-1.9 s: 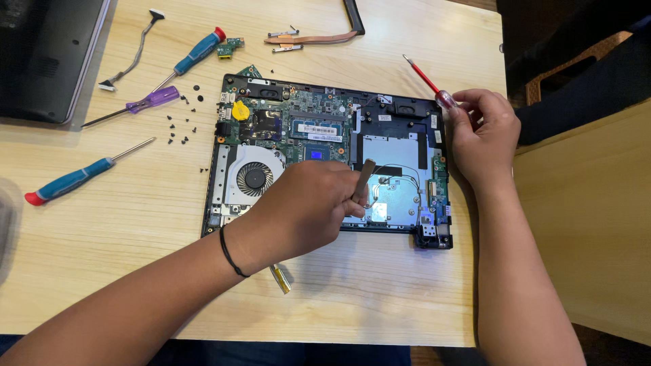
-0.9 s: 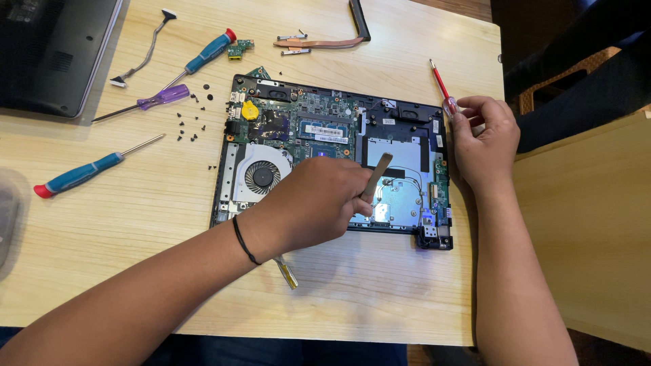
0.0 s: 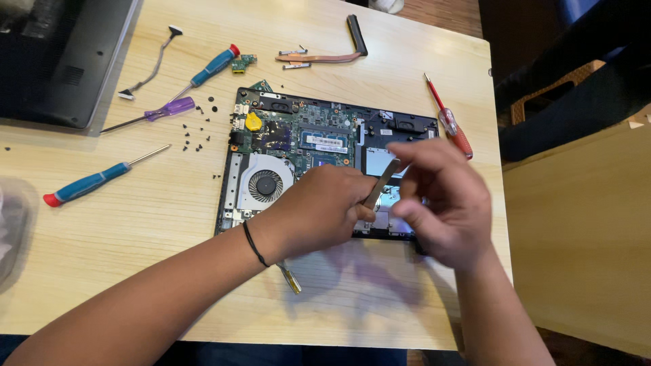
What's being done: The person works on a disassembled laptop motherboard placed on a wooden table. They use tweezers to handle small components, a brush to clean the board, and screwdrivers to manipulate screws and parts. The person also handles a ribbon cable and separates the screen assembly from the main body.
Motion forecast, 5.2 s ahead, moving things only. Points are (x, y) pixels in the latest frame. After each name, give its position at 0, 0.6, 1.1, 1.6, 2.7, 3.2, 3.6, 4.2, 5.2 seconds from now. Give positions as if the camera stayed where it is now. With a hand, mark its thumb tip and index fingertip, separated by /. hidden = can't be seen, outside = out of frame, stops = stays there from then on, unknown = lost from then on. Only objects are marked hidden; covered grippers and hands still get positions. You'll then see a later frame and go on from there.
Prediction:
metal tweezers: (377, 190) (377, 207) (385, 206) (381, 206) (403, 180) (408, 187) stops
left hand: (366, 214)/(366, 211) (367, 218)/(362, 221) (366, 217)/(360, 217) (370, 216)/(365, 219) (341, 216)/(340, 215) (322, 217)/(341, 220) (333, 218)/(325, 226) (342, 211)/(323, 226) (351, 216)/(333, 229)
right hand: (396, 205)/(396, 150) (369, 209)/(368, 210) (385, 203)/(373, 213) (376, 208)/(357, 213) (416, 167)/(418, 165) (418, 184)/(419, 179) (417, 183)/(418, 182) (416, 185)/(418, 184) (412, 181)/(417, 182)

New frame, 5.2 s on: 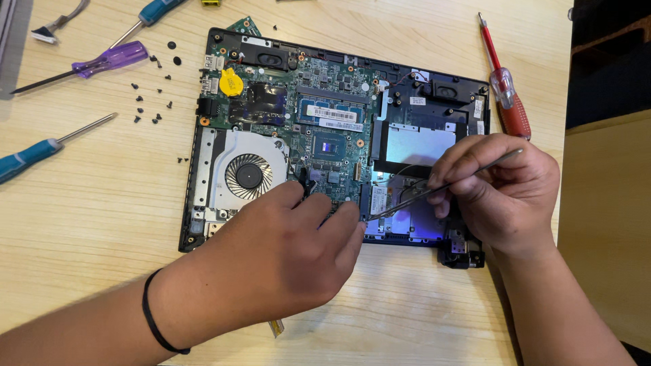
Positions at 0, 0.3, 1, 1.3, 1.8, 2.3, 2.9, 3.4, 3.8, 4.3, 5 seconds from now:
metal tweezers: (442, 187) (444, 188) (442, 189) (439, 188) (442, 192) (453, 230) (449, 229) (444, 229) (462, 209) (499, 139) (568, 117)
left hand: (362, 225)/(336, 240) (346, 222)/(332, 241) (333, 237)/(346, 231) (335, 234)/(345, 232) (333, 228)/(337, 239) (340, 225)/(331, 242) (333, 221)/(325, 247) (325, 225)/(326, 244) (322, 229)/(341, 231) (353, 237)/(345, 227) (349, 161)/(357, 160)
right hand: (455, 179)/(461, 180) (456, 181)/(462, 179) (457, 183)/(462, 179) (453, 183)/(460, 179) (459, 185)/(463, 181) (398, 243)/(408, 231) (399, 234)/(407, 232) (398, 234)/(402, 236) (414, 223)/(424, 213) (466, 148)/(487, 126) (535, 108)/(557, 101)

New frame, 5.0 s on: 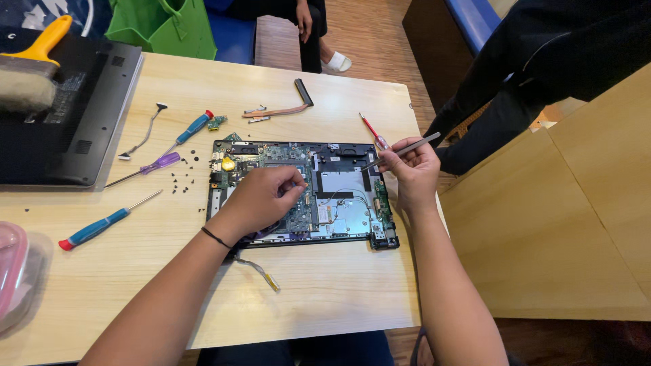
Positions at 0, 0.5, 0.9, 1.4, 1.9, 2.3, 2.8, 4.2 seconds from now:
metal tweezers: (401, 151) (401, 149) (393, 152) (398, 150) (393, 150) (383, 148) (362, 146) (327, 123)
yellow-handled paintbrush: (28, 63) (28, 63) (28, 63) (28, 63) (31, 55) (5, 69) (78, 19) (315, 166)
left hand: (297, 190)/(302, 190) (301, 191)/(305, 193) (253, 145)/(256, 144) (246, 154)/(247, 153) (100, 83)/(54, 56) (40, 107)/(19, 93) (32, 73)/(21, 33) (271, 178)/(281, 149)
right hand: (384, 150)/(395, 146) (384, 147)/(394, 145) (375, 151)/(386, 144) (379, 147)/(377, 148) (377, 149)/(388, 150) (392, 143)/(389, 144) (379, 152)/(373, 145) (354, 179)/(346, 147)

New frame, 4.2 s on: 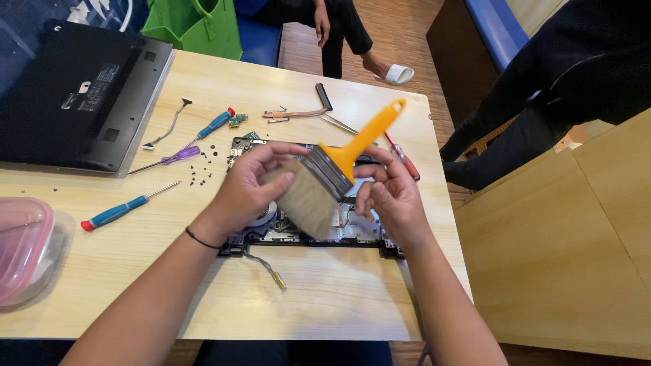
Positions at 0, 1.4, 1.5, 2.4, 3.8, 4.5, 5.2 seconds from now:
yellow-handled paintbrush: (336, 165) (395, 181) (417, 170) (390, 168) (395, 181) (387, 183) (286, 125)
left hand: (290, 175)/(302, 147) (286, 179)/(301, 177) (282, 177)/(298, 174) (253, 154)/(265, 153) (236, 146)/(250, 143) (235, 154)/(243, 146) (236, 150)/(238, 147)
right hand: (371, 182)/(366, 151) (404, 163)/(411, 164) (425, 157)/(430, 159) (403, 156)/(415, 153) (422, 161)/(420, 167) (414, 157)/(412, 165) (304, 107)/(316, 100)

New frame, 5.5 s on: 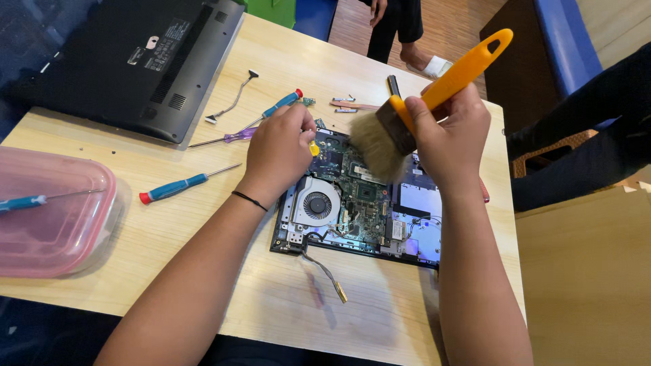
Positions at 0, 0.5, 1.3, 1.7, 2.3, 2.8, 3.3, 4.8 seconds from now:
red tester screwdriver: (483, 189) (483, 189) (483, 189) hidden hidden hidden hidden (468, 163)
yellow-handled paintbrush: (405, 120) (397, 127) (440, 109) (412, 126) (402, 146) (419, 118) (414, 105) (225, 76)
left hand: (308, 134)/(312, 134) (312, 129)/(314, 113) (312, 134)/(313, 120) (309, 147)/(312, 129) (309, 147)/(308, 132) (309, 147)/(309, 134) (324, 112)/(319, 86) (198, 43)/(192, 52)
right hand: (412, 101)/(429, 94) (399, 107)/(411, 98) (469, 82)/(475, 86) (431, 95)/(437, 95) (411, 115)/(419, 112) (424, 105)/(433, 103) (456, 89)/(448, 84) (467, 173)/(475, 177)

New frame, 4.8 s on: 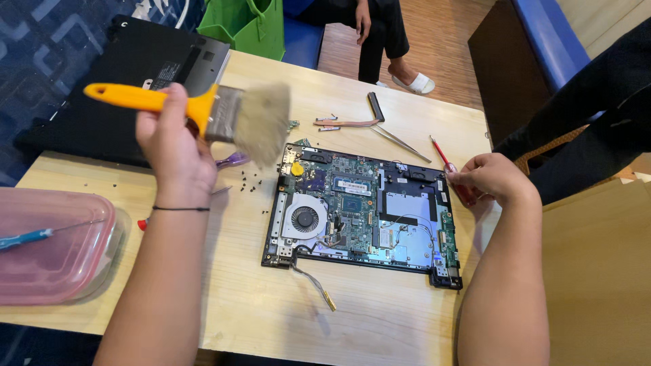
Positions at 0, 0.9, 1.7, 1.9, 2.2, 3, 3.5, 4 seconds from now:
red tester screwdriver: (451, 169) (332, 205) (301, 233) (302, 233) hidden hidden hidden (324, 220)
yellow-handled paintbrush: (206, 111) (137, 92) (136, 107) stops
left hand: (180, 85)/(177, 92) (133, 112)/(139, 96) (301, 162)/(313, 150) (301, 217)/(321, 216) (314, 238)/(299, 237) (311, 241)/(301, 225) (313, 235)/(315, 234) (314, 241)/(322, 220)
right hand: (450, 178)/(459, 181) (339, 190)/(334, 185) (294, 204)/(328, 227) (299, 200)/(325, 211) (295, 218)/(319, 226) (293, 218)/(287, 225) (306, 219)/(289, 221) (297, 224)/(298, 203)

